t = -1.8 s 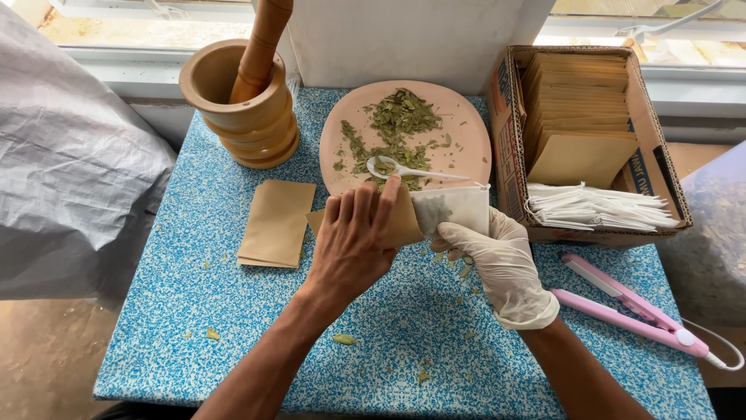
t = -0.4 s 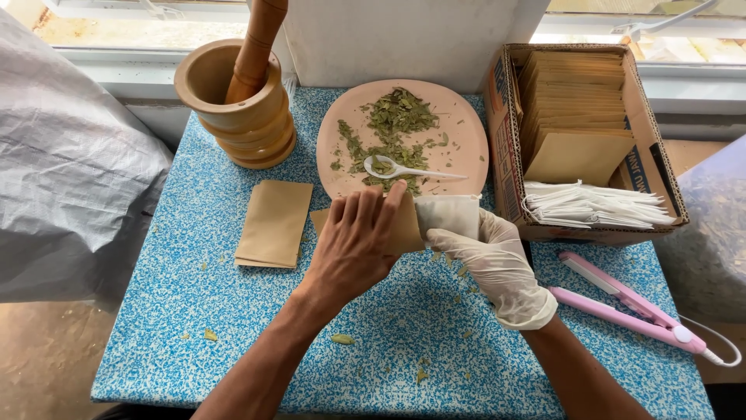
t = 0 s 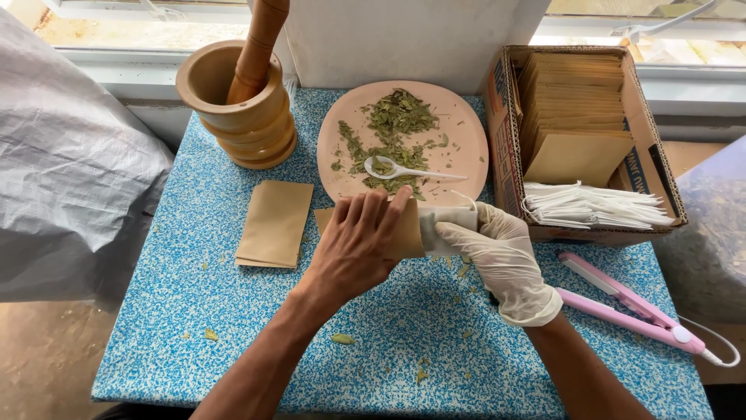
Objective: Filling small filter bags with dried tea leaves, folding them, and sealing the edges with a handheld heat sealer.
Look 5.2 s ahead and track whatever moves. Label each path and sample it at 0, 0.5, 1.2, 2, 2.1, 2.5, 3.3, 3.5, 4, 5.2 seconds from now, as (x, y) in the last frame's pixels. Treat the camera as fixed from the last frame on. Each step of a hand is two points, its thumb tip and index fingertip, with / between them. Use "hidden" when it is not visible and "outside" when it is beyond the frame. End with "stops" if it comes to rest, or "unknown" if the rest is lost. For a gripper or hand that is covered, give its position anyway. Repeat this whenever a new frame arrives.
white filter tea bag: (443, 229) (440, 226) (437, 233) (423, 215) (420, 210) (442, 237) (438, 237) (438, 237) (440, 244) (452, 253)
brown paper pouch: (374, 230) (377, 234) (377, 236) (371, 229) (369, 226) (378, 235) (377, 234) (377, 236) (380, 237) (393, 243)
left hand: (390, 251)/(407, 192) (402, 255)/(414, 196) (399, 255)/(417, 202) (380, 252)/(400, 191) (377, 249)/(396, 186) (396, 253)/(421, 200) (395, 254)/(416, 197) (393, 256)/(418, 199) (395, 256)/(423, 198) (411, 264)/(441, 217)
right hand: (428, 225)/(438, 216) (418, 237)/(427, 218) (451, 215)/(450, 222) (426, 253)/(411, 220) (424, 254)/(413, 229) (477, 192)/(457, 214) (446, 222)/(438, 216) (446, 220)/(440, 210) (437, 236)/(440, 212) (421, 244)/(427, 208)

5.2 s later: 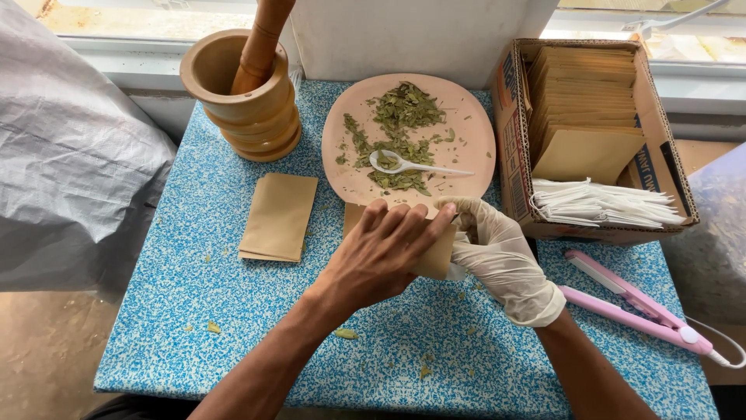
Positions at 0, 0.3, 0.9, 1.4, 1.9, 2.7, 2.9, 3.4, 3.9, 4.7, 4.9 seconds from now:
brown paper pouch: (399, 239) (403, 242) (403, 241) (407, 243) (417, 250) (420, 249) (420, 251) (409, 240) (427, 214) (425, 246) (423, 245)
left hand: (415, 260)/(448, 213) (418, 261)/(447, 223) (417, 261)/(450, 219) (419, 257)/(458, 217) (425, 264)/(462, 233) (433, 265)/(466, 228) (434, 268)/(465, 232) (429, 260)/(452, 208) (456, 283)/(433, 180) (437, 231)/(426, 211) (428, 227)/(420, 213)
right hand: (426, 240)/(434, 203) (421, 236)/(427, 215) (415, 260)/(429, 247) (418, 256)/(427, 245) (410, 250)/(415, 242) (408, 241)/(409, 238) (401, 240)/(403, 238) (434, 233)/(432, 236) (427, 220)/(443, 208) (405, 250)/(419, 224) (409, 251)/(423, 225)

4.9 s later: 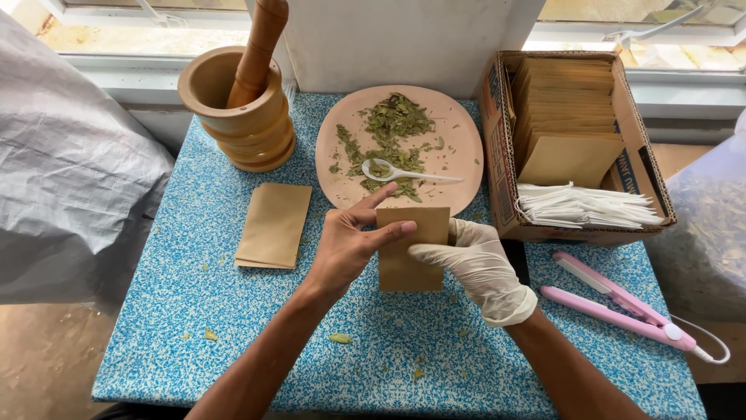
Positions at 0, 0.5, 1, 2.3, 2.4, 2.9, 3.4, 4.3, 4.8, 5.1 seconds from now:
brown paper pouch: (413, 249) (424, 246) (416, 243) (416, 254) (417, 255) (420, 255) (418, 251) (412, 237) (410, 232) (409, 231)
left hand: (416, 231)/(408, 218) (417, 234)/(407, 230) (410, 229)/(395, 240) (411, 229)/(405, 219) (409, 229)/(404, 219) (410, 231)/(404, 222) (413, 228)/(409, 220) (403, 222)/(399, 216) (397, 214)/(396, 218) (397, 213)/(396, 215)
right hand: (399, 255)/(412, 230) (420, 234)/(435, 219) (429, 232)/(441, 217) (421, 239)/(432, 222) (423, 239)/(433, 223) (420, 242)/(432, 223) (420, 233)/(431, 219) (492, 211)/(498, 195) (567, 326)/(607, 253) (586, 320)/(588, 269)

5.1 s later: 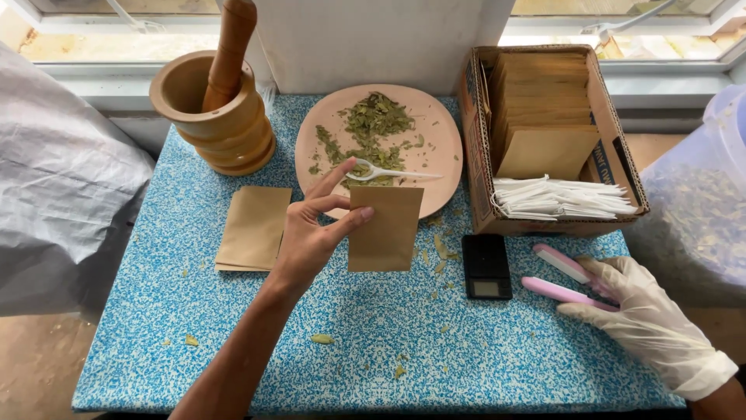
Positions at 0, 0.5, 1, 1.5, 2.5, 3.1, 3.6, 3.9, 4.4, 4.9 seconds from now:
brown paper pouch: (384, 229) (381, 229) (381, 236) (387, 250) (387, 251) (387, 252) (387, 252) (389, 247) (390, 235) (404, 232)
pink handheld heat sealer: (589, 289) (555, 280) (443, 216) (433, 231) (433, 231) (433, 232) (433, 233) (433, 227) (434, 227) (464, 217)
left hand: (370, 211)/(370, 213) (368, 214)/(370, 212) (371, 222)/(374, 214) (384, 238)/(387, 225) (389, 238)/(391, 228) (391, 238)/(393, 228) (392, 238)/(394, 228) (391, 235)/(392, 222) (390, 243)/(395, 224) (393, 244)/(399, 233)
right hand: (567, 311)/(569, 260) (538, 301)/(511, 239) (427, 233)/(416, 183) (425, 251)/(433, 205) (418, 244)/(425, 215) (418, 243)/(423, 216) (418, 247)/(421, 217) (420, 238)/(426, 214) (417, 239)/(422, 216) (442, 233)/(447, 209)

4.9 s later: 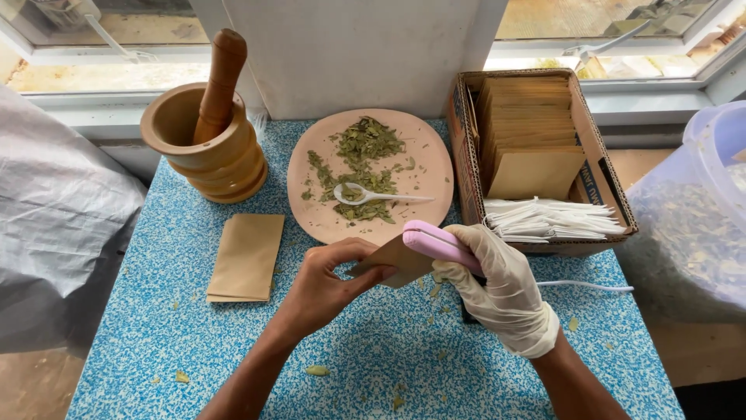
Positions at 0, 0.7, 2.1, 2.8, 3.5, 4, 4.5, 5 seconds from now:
brown paper pouch: (399, 260) (385, 268) (392, 262) (393, 263) stops
pink handheld heat sealer: (458, 251) (442, 261) (445, 258) stops
right hand: (437, 261)/(441, 237) (424, 274)/(432, 243) (428, 270)/(434, 241) stops

